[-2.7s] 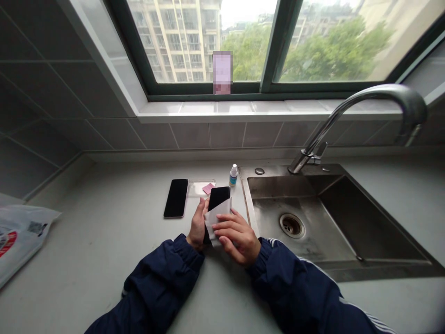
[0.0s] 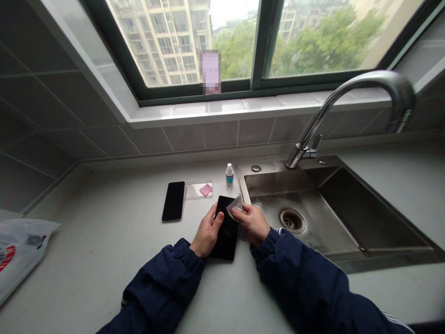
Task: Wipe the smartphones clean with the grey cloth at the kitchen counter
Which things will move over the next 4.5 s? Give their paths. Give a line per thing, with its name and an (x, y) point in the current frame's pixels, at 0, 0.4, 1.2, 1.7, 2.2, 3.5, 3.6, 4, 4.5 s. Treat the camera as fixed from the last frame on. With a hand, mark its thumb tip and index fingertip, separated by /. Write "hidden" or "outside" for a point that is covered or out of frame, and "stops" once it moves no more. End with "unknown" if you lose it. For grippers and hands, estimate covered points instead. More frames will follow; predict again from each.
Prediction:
white-backed smartphone: (225, 227) (226, 228) (215, 225) (200, 220) (204, 224) (208, 222) (208, 221) (209, 206) (208, 208)
grey cloth: (235, 208) (238, 205) (221, 215) (207, 230) (214, 220) (212, 224) (214, 222) (226, 229) (217, 248)
left hand: (224, 213)/(227, 200) (223, 211)/(226, 199) (214, 208)/(217, 196) (192, 202)/(218, 200) (192, 203)/(225, 199) (200, 201)/(222, 202) (200, 201)/(221, 201) (200, 198)/(206, 189) (205, 200)/(202, 188)
right hand: (231, 210)/(228, 206) (231, 207)/(230, 207) (219, 228)/(210, 211) (202, 277)/(194, 242) (204, 256)/(204, 221) (204, 258)/(204, 221) (204, 258)/(204, 223) (215, 231)/(218, 235) (218, 222)/(214, 232)

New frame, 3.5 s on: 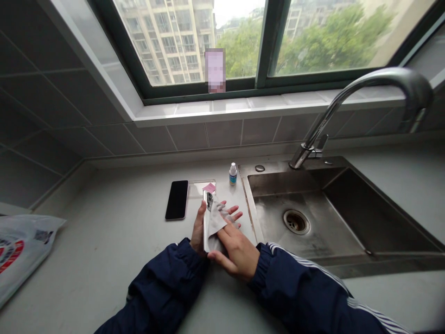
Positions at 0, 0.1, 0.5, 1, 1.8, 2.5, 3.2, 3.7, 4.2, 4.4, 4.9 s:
white-backed smartphone: (211, 222) (212, 220) (213, 205) (212, 208) (203, 199) stops
pink-edged black smartphone: (177, 199) (177, 199) (177, 199) (177, 199) (177, 199) (177, 199) (177, 200) (177, 200) (177, 202) (172, 201) (211, 209)
grey cloth: (216, 224) (218, 221) (229, 229) (220, 247) (216, 245) (216, 248) (218, 248) (224, 247) (225, 241) (226, 240) (235, 226)
left hand: (203, 200)/(226, 201) (204, 200)/(225, 200) (204, 197)/(210, 188) (209, 199)/(206, 187) (201, 197)/(194, 186) (211, 205)/(203, 191) (201, 200)/(195, 187) (187, 205)/(181, 188) (186, 204)/(170, 184) (183, 202)/(158, 183) (217, 208)/(198, 189)
right hand: (208, 257)/(208, 220) (208, 258)/(208, 222) (219, 230)/(222, 234) (221, 222)/(218, 232) (216, 236)/(212, 237) (215, 237)/(211, 240) (216, 241)/(213, 235) (220, 231)/(218, 231) (225, 227)/(220, 226) (225, 226)/(222, 226) (236, 212)/(233, 209)

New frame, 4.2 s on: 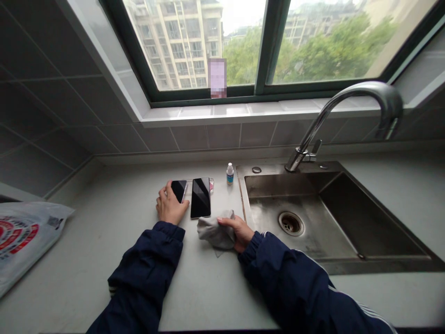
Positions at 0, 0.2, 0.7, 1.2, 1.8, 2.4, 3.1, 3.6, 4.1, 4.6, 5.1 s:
pink-edged black smartphone: (176, 197) (172, 196) (206, 203) (226, 210) (226, 212) (225, 213) (223, 212) (222, 212) stops
grey cloth: (217, 233) (218, 232) (228, 220) (241, 211) (248, 207) (221, 204) (227, 201) (226, 202) (231, 202) (217, 207) (217, 207)
left hand: (184, 200)/(171, 181) (182, 198)/(160, 179) (211, 203)/(196, 186) (233, 210)/(219, 189) (225, 205)/(228, 199) (210, 198)/(223, 193) (207, 198)/(224, 193) (206, 198)/(225, 195) (208, 197)/(223, 192) (205, 195)/(217, 191) (207, 197)/(218, 195)
right hand: (218, 220)/(214, 220) (218, 219)/(215, 220) (229, 208)/(227, 205) (235, 202)/(235, 199) (251, 193)/(250, 197) (219, 222)/(214, 211) (214, 224)/(216, 200) (215, 224)/(212, 203) (222, 213)/(225, 190) (219, 223)/(210, 219) (217, 221)/(210, 209)

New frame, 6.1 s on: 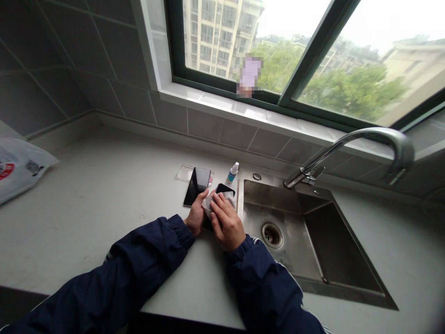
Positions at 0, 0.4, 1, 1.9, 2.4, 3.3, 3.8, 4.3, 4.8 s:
right hand: (214, 215)/(209, 202) (220, 211)/(214, 199) (219, 213)/(214, 203) (222, 216)/(214, 208) (225, 215)/(218, 205) (220, 221)/(213, 211) (221, 218)/(218, 202) (217, 222)/(214, 206) (221, 218)/(214, 206)

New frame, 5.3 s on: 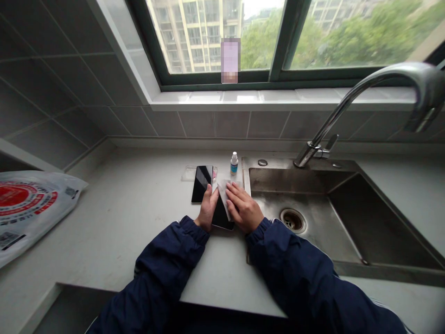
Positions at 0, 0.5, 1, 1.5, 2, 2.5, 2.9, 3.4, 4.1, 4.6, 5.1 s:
pink-edged black smartphone: (225, 206) (225, 204) (225, 203) (221, 201) (220, 198) stops
grey cloth: (227, 195) (226, 196) (224, 199) (218, 208) (215, 207) (218, 203) (218, 205) (216, 208) (216, 210) (216, 209) (216, 206)
left hand: (210, 184)/(228, 181) (209, 183)/(228, 180) (207, 182)/(227, 180) (198, 182)/(222, 178) stops
right hand: (228, 204)/(221, 193) (224, 209)/(217, 198) (219, 215)/(214, 199) (217, 224)/(209, 219) (215, 223)/(207, 215) (217, 219)/(210, 209) (217, 220)/(210, 214) (215, 222)/(211, 214) (213, 226)/(209, 214) (214, 224)/(209, 213) (213, 227)/(207, 211)

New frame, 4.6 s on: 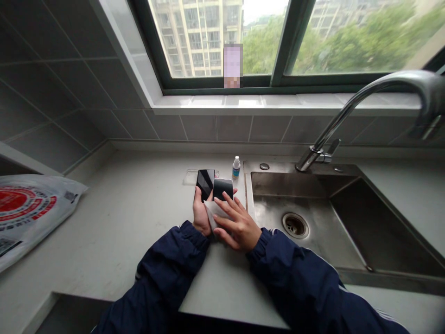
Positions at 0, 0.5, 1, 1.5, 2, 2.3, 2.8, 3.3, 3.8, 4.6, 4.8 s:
pink-edged black smartphone: (223, 203) (221, 202) (223, 203) (219, 202) (225, 203) (230, 205) (231, 215) (230, 212) (225, 204) (207, 192) (208, 192)
grey cloth: (219, 214) (219, 211) (221, 212) (218, 214) (224, 205) (228, 198) (234, 195) (233, 196) (232, 196) (217, 209) (217, 209)
left hand: (200, 187)/(224, 182) (198, 185)/(225, 182) (199, 186)/(230, 186) (194, 186)/(222, 182) (203, 188)/(234, 188) (210, 190)/(233, 188) (221, 194)/(235, 188) (217, 191)/(233, 185) (209, 186)/(225, 180) (184, 181)/(210, 176) (187, 182)/(212, 177)
right hand: (217, 230)/(212, 219) (216, 233)/(209, 216) (211, 241)/(208, 214) (213, 237)/(206, 221) (214, 233)/(211, 208) (218, 223)/(218, 198) (227, 211)/(229, 186) (229, 208)/(231, 185) (227, 212)/(226, 191) (209, 240)/(209, 215) (208, 242)/(209, 213)

